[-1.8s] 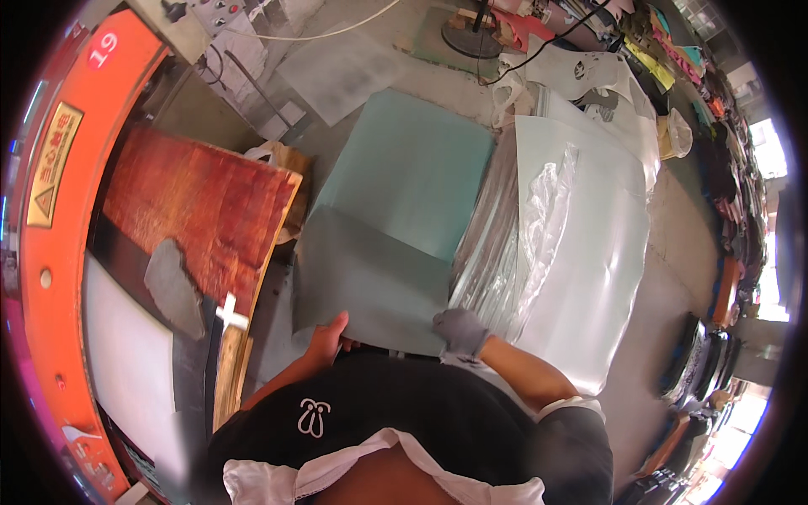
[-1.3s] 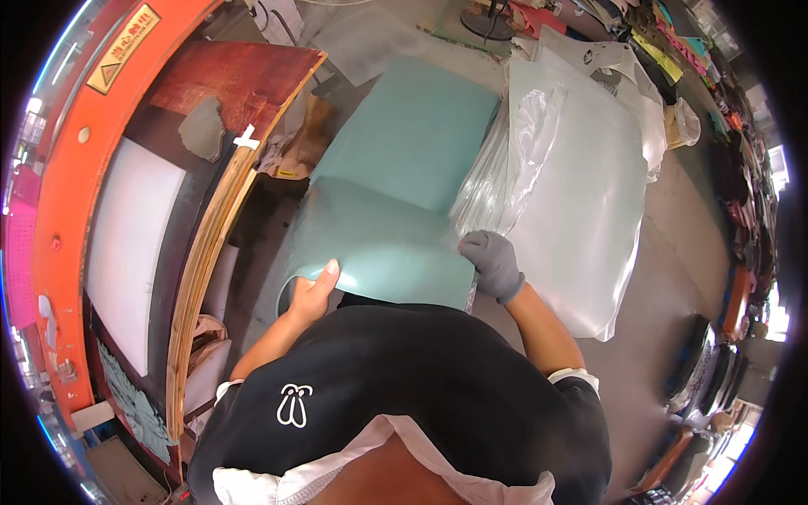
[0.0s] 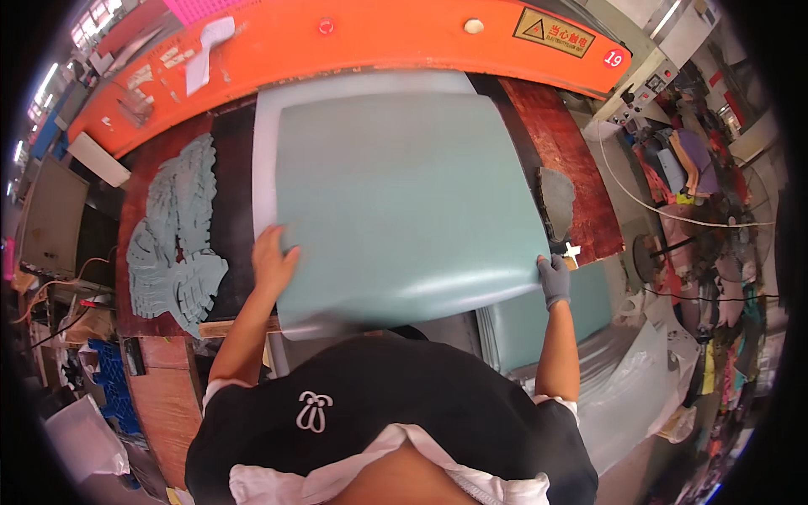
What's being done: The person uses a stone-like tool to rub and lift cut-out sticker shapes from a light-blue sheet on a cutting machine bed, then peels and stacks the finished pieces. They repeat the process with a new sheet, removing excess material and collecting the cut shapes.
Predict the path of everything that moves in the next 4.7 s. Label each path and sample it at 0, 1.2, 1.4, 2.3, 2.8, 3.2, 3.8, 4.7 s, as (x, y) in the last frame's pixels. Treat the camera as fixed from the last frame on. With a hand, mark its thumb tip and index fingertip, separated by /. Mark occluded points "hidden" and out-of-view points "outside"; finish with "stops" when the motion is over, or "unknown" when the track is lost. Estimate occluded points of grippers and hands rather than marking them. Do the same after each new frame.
large light-blue sheet: (398, 202) (375, 173) (372, 175) (380, 159) (376, 148) (344, 142) (347, 142) (349, 138)
left hand: (298, 248)/(282, 225) (267, 229)/(247, 212) (251, 253)/(242, 256) (273, 229)/(256, 224) (401, 216)/(395, 190) (338, 166)/(340, 178) (326, 169)/(343, 176) (330, 173)/(339, 177)
right hand: (538, 257)/(541, 264) (514, 214)/(527, 201) (513, 230)/(521, 230) (514, 177)/(514, 179) (515, 109)/(506, 101) (451, 85)/(449, 81) (461, 174)/(465, 162) (462, 168)/(464, 162)

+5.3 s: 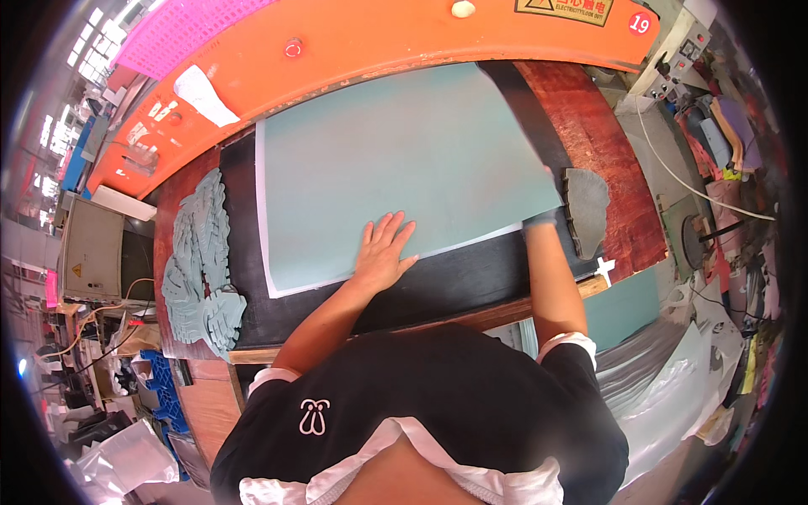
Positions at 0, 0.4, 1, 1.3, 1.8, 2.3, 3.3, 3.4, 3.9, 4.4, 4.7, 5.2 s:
gray stone-like cutting die: (586, 210) (586, 210) (586, 210) (586, 210) (586, 210) (586, 210) (590, 200) (591, 198) (516, 181) (335, 196) (345, 201) (353, 210)
left hand: (413, 257)/(411, 225) (419, 256)/(414, 225) (314, 251)/(291, 238) (297, 255)/(279, 251) (293, 260)/(281, 260) (290, 260)/(279, 270) (312, 262)/(305, 241) (307, 265)/(300, 245) (289, 269)/(290, 257) (297, 268)/(295, 256) (287, 246)/(278, 228) (275, 185)/(282, 173)
right hand: (541, 168)/(524, 161) (537, 188)/(535, 191) (543, 181)/(550, 190) (539, 170)/(548, 175) (536, 171)/(545, 172) (532, 171)/(542, 172) (569, 209)/(595, 187) (571, 210)/(596, 185) (496, 187)/(507, 161) (292, 230)/(312, 194) (313, 239)/(328, 201) (328, 267)/(313, 225)

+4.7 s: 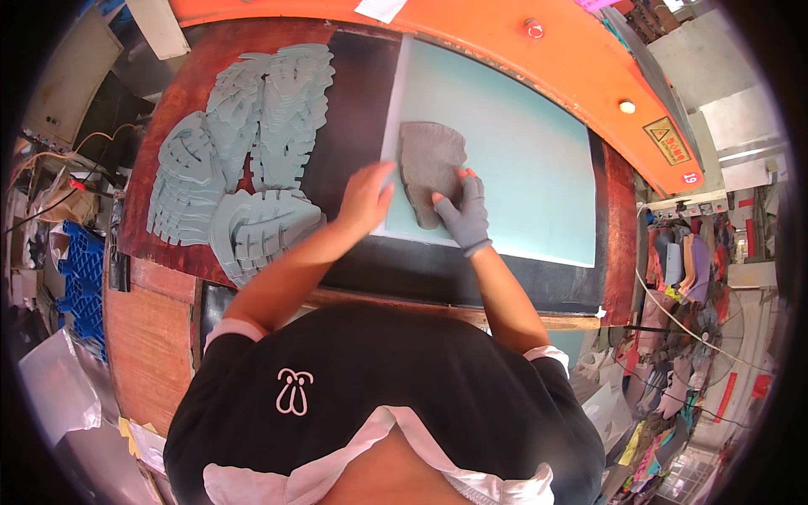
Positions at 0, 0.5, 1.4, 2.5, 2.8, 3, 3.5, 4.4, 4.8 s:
gray stone-like cutting die: (432, 167) (421, 175) (394, 161) (394, 161) (394, 161) (394, 161) (394, 161) (427, 281) (452, 299)
sliding wooden tray with black mat: (436, 271) (436, 271) (418, 249) (463, 223) (458, 215) (464, 216) (409, 317) (403, 407) (403, 407)
left hand: (389, 189)/(390, 165) (404, 117)/(405, 106) (365, 278)/(364, 276) (329, 225)/(323, 231) (331, 221)/(321, 225) (337, 218)/(325, 224) (343, 351)/(335, 354) (355, 386)/(359, 375) (354, 382)/(358, 371)
right hand: (433, 201)/(461, 172) (425, 232)/(447, 189) (481, 293)/(492, 291) (508, 266)/(513, 264) (498, 257)/(503, 256) (502, 257)/(505, 257) (481, 352)/(492, 346) (403, 357)/(429, 324) (421, 347)/(452, 321)

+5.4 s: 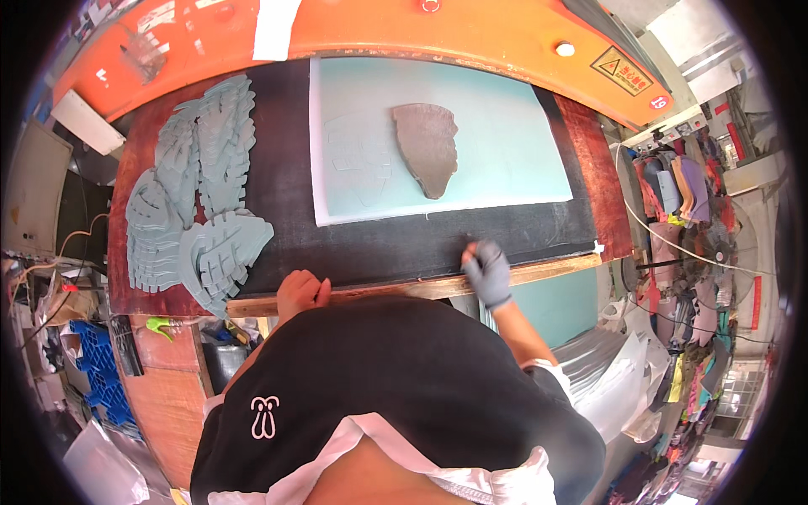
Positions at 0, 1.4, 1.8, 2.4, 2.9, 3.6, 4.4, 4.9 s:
gray stone-like cutting die: (425, 146) (425, 146) (425, 146) (425, 146) (424, 296) (480, 290) (489, 297) (493, 299)
sliding wooden tray with black mat: (404, 247) (408, 224) (404, 229) (423, 352) (443, 383) stops
left hand: (327, 286)/(317, 294) (306, 250)/(299, 260) (318, 269)/(307, 282) (358, 403)/(353, 412) (403, 404)/(404, 390) stops
right hand: (464, 257)/(471, 250) (476, 237)/(483, 234) (485, 254)/(487, 252) (463, 350)/(484, 324) (410, 360)/(437, 317) (470, 336)/(487, 300) (478, 333)/(494, 298) (480, 331)/(496, 296)

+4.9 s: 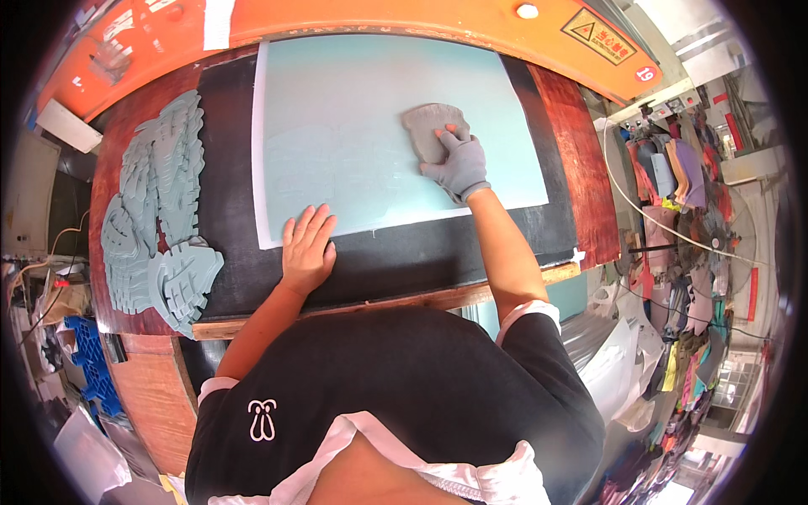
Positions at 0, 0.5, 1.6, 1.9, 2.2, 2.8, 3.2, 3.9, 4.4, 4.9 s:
sliding wooden tray with black mat: (391, 259) (391, 259) (391, 259) (391, 259) (391, 259) (383, 256) (389, 251) (410, 234) (406, 245) (416, 275)
left hand: (327, 246)/(331, 220) (322, 244)/(325, 218) (386, 130)/(390, 98) (384, 133)/(390, 99) (380, 133)/(386, 99) (306, 301)/(312, 287) (307, 293)/(306, 294) (336, 272)/(327, 280) (328, 267)/(321, 273) (341, 296)/(330, 300)
right hand: (421, 170)/(437, 134) (509, 178)/(512, 171) (447, 202)/(467, 171) (447, 205)/(466, 173) (449, 202)/(471, 172) (476, 275)/(480, 270) (479, 265)/(483, 266) (591, 191)/(577, 188) (468, 244)/(474, 242) (480, 269)/(481, 265)

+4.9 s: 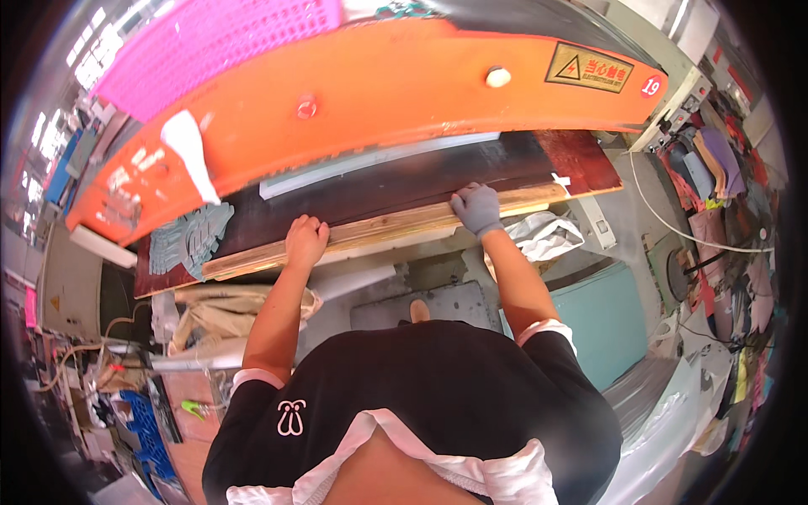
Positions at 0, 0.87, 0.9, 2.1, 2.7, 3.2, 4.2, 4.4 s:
gray stone-like cutting die: hidden (434, 257) (435, 258) (525, 248) stops
sliding wooden tray with black mat: (379, 189) (398, 384) (401, 385) (446, 381) stops
light-blue cut-out piece: hidden hidden hidden (436, 285) (436, 285) (434, 282) (484, 86) (518, 77)
left hand: (324, 226)/(317, 233) (374, 413)/(364, 421) (375, 416)/(365, 424) (425, 344)/(433, 337) (432, 341)/(437, 336) (430, 314)/(447, 311) (429, 326)/(421, 311) (426, 322)/(420, 308)
right hand: (453, 197)/(458, 199) (418, 280)/(443, 234) (418, 283)/(444, 235) (462, 330)/(465, 303) (460, 329)/(460, 296) (457, 296)/(455, 284) (514, 62)/(498, 64) (548, 56)/(526, 53)

